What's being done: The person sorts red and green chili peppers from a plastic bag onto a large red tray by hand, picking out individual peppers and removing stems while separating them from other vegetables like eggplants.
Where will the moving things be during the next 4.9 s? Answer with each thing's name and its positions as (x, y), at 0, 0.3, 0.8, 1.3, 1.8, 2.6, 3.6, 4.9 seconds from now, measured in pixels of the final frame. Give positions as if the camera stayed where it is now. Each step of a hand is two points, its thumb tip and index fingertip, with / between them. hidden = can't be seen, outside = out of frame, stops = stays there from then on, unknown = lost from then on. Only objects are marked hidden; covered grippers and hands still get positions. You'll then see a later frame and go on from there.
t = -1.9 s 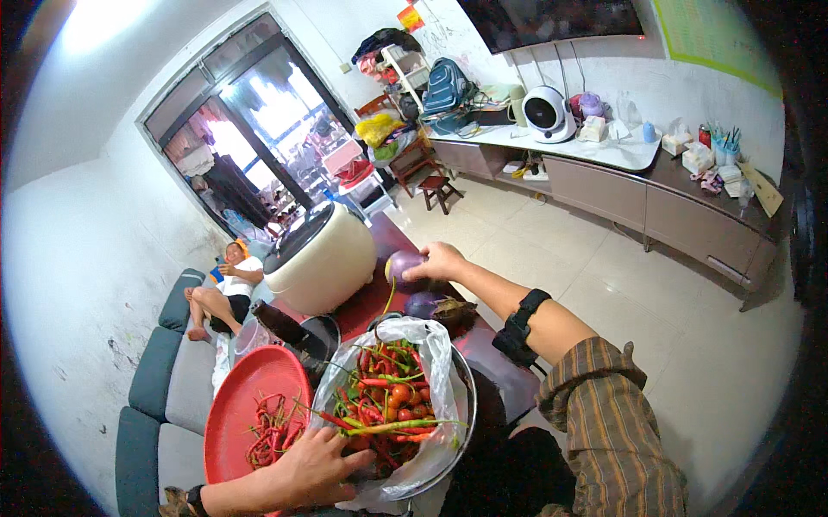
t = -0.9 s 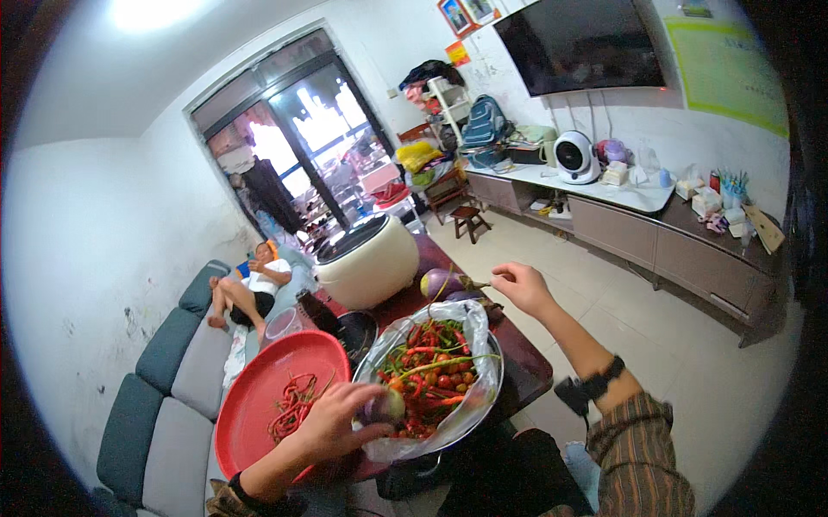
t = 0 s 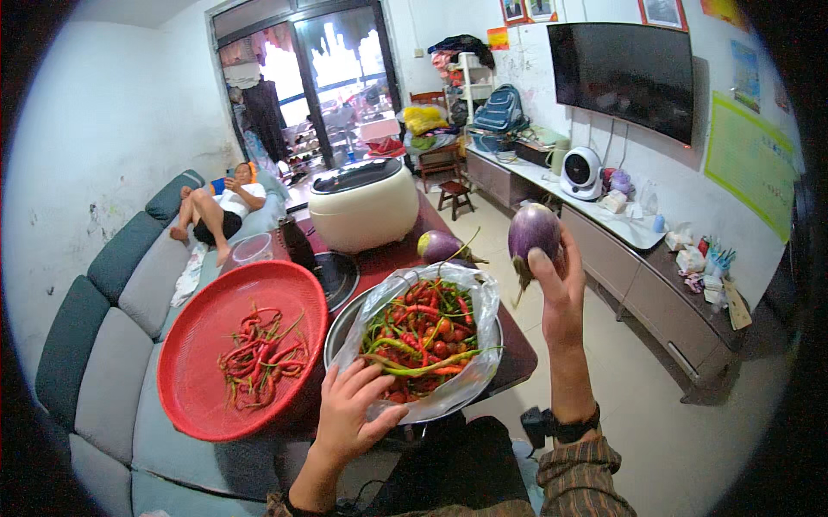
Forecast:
purple eggplant with a pale yellow-green tip: (440, 247) (440, 247) (440, 247) (440, 247) (439, 231) (427, 250) (417, 241) (417, 241)
round streaked purple eggplant: (534, 237) (484, 238) (420, 250) (380, 260) (396, 290) stops
dark purple eggplant: (467, 272) (467, 272) (467, 272) (467, 272) (467, 272) hidden hidden (437, 265)
left hand: (405, 410)/(389, 378) (416, 451)/(405, 407) (394, 468)/(385, 427) (386, 470)/(375, 430) (391, 470)/(379, 430) (403, 466)/(391, 430) (406, 467)/(391, 431) (407, 460)/(394, 424)
right hand: (533, 255)/(546, 224) (481, 244)/(494, 220) (426, 254)/(434, 232) (397, 263)/(402, 247) (421, 235)/(433, 213) (443, 279)/(441, 241) (425, 285)/(409, 271) (462, 287)/(450, 252)

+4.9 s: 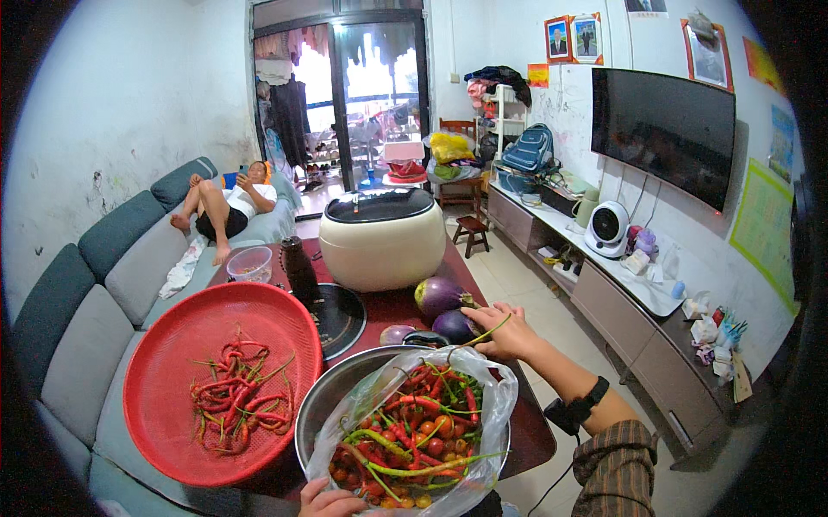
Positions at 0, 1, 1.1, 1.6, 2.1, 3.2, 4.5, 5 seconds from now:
handful of curly red chilies: hidden hidden hidden hidden (334, 454) (367, 478) (347, 469) (342, 465)
left hand: outside/(387, 513) (363, 457)/(360, 426) (367, 418)/(369, 396) (351, 433)/(352, 414) (327, 444)/(327, 415) (369, 445)/(376, 414) (333, 432)/(361, 419) (330, 441)/(360, 418)
right hand: (476, 350)/(468, 309) (437, 492)/(444, 472) (445, 492)/(448, 475) (387, 442)/(398, 427) (415, 418)/(419, 402) (405, 426)/(411, 413) (445, 410)/(443, 399) (453, 401)/(449, 391)

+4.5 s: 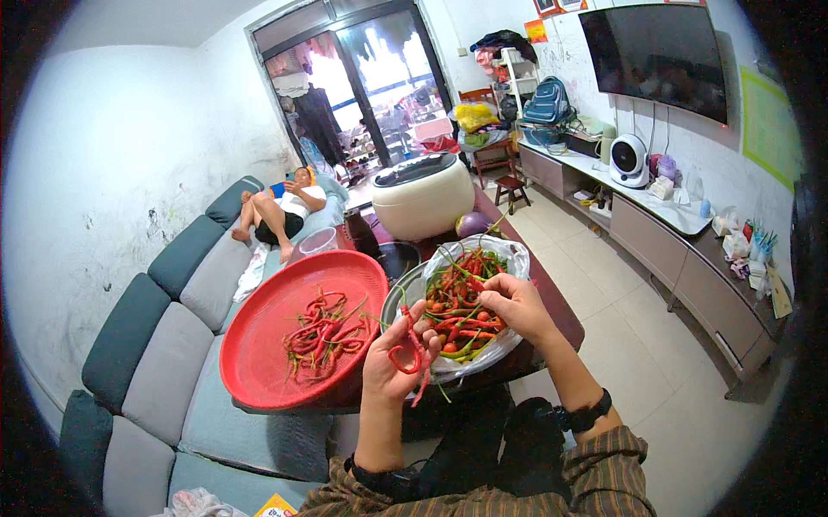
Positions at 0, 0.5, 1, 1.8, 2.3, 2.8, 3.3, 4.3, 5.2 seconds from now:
handful of curly red chilies: (413, 352) (409, 353) (406, 361) (399, 390) (401, 374) (349, 387) (351, 381) (297, 359) (297, 359)
long red chilies with green stems: (476, 284) (460, 263) (479, 237) (551, 274) (422, 348) (493, 398) hidden hidden hidden
thin dark green-brown chili: hidden hidden hidden hidden hidden hidden hidden (423, 324) (438, 294)
left hand: (400, 318)/(419, 304) (399, 326)/(420, 309) (404, 329)/(415, 313) (412, 350)/(423, 338) (396, 327)/(412, 324) (331, 338)/(347, 322) (346, 334)/(351, 330) (395, 342)/(395, 326) (404, 314)/(407, 302)
right hand: (482, 296)/(482, 293) (478, 271)/(478, 271) (490, 255)/(478, 267) (541, 259)/(529, 278) (428, 362)/(442, 353) (449, 345)/(456, 357) (416, 313)/(421, 322) (443, 325)/(454, 323) (474, 290)/(470, 292)

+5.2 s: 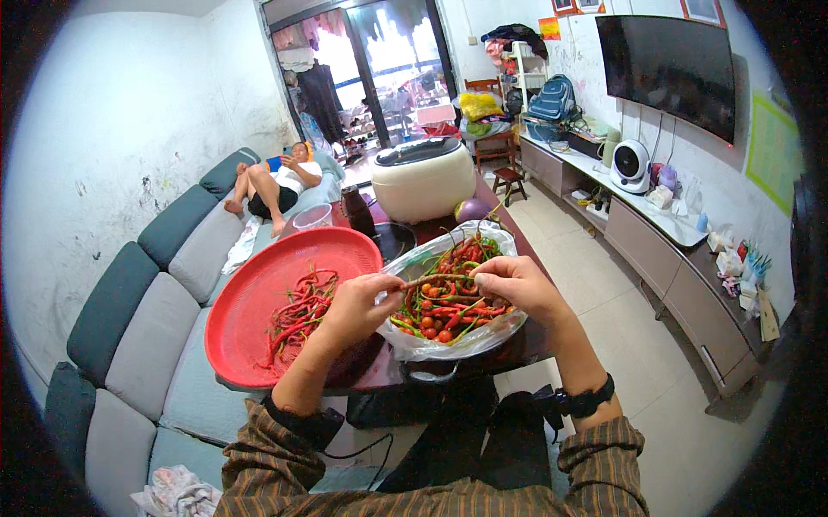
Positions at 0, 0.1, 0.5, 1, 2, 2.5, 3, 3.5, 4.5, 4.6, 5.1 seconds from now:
thin dark green-brown chili: (437, 278) (440, 281) (364, 251) (296, 273) hidden hidden hidden hidden hidden hidden hidden
small bunch of long red chilies: hidden hidden hidden hidden hidden (393, 302) (437, 295) (441, 294) (413, 251) (423, 252) (445, 250)
left hand: (401, 296)/(404, 284) (413, 299)/(417, 285) (364, 275)/(375, 272) (293, 293)/(294, 280) (405, 293)/(402, 287) (394, 279)/(406, 272) (440, 299)/(449, 286) (451, 297)/(450, 286) (408, 271)/(425, 266) (420, 271)/(437, 266) (448, 262)/(460, 256)
right hand: (475, 277)/(470, 278) (468, 274)/(464, 276) (463, 281)/(463, 279) (456, 313)/(461, 305) (477, 274)/(471, 264) (469, 321)/(479, 311) (465, 297)/(477, 295) (463, 281)/(468, 276) (462, 236)/(471, 255) (460, 231)/(469, 252) (451, 216)/(441, 227)

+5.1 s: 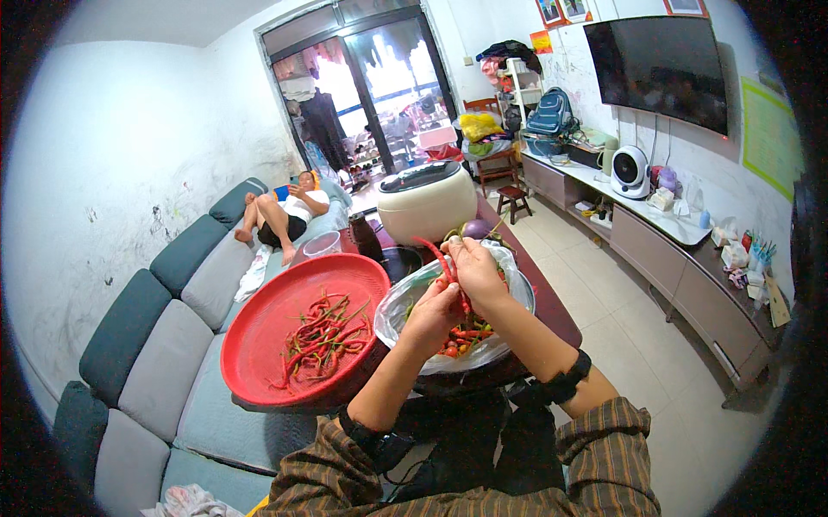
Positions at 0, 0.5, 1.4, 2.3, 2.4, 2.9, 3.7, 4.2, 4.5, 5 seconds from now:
small bunch of long red chilies: (448, 270) (424, 287) (329, 343) hidden hidden hidden hidden hidden hidden hidden
bunch of short red-orange chilies: hidden hidden hidden hidden hidden (466, 272) (478, 283) stops
left hand: (451, 282)/(463, 275) (408, 273)/(439, 274) (343, 312)/(333, 294) (452, 301)/(443, 299) (448, 302)/(439, 302) (447, 305)/(439, 301) (426, 306)/(424, 296) (455, 317)/(446, 302) (454, 318)/(449, 307) (455, 310)/(451, 304)
right hand: (451, 237)/(443, 248) (466, 251)/(457, 265) (486, 286)/(490, 288) (479, 288)/(486, 277) (479, 283)/(486, 271) (466, 282)/(460, 283) (462, 314)/(477, 304) (480, 302)/(489, 294) (476, 324)/(488, 310) (473, 312)/(471, 299)

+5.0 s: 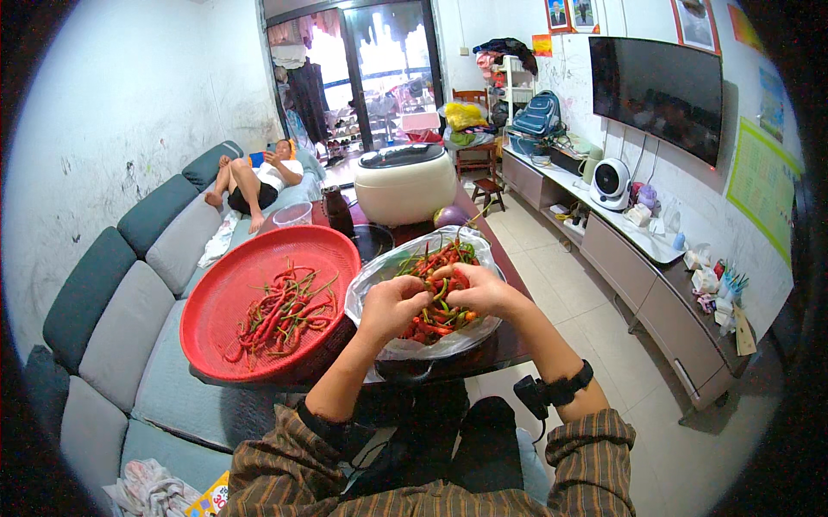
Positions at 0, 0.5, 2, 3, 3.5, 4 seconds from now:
bunch of short red-orange chilies: (452, 274) (463, 263) (444, 260) (339, 239) (246, 278) hidden
left hand: (425, 295)/(421, 288) (423, 295)/(420, 286) (439, 299)/(436, 289) (360, 264)/(350, 229) (260, 286)/(255, 268) (393, 287)/(389, 283)
right hand: (443, 299)/(441, 285) (447, 277)/(446, 270) (431, 274)/(428, 269) (334, 260)/(347, 245) (398, 255)/(396, 257) (414, 292)/(413, 290)

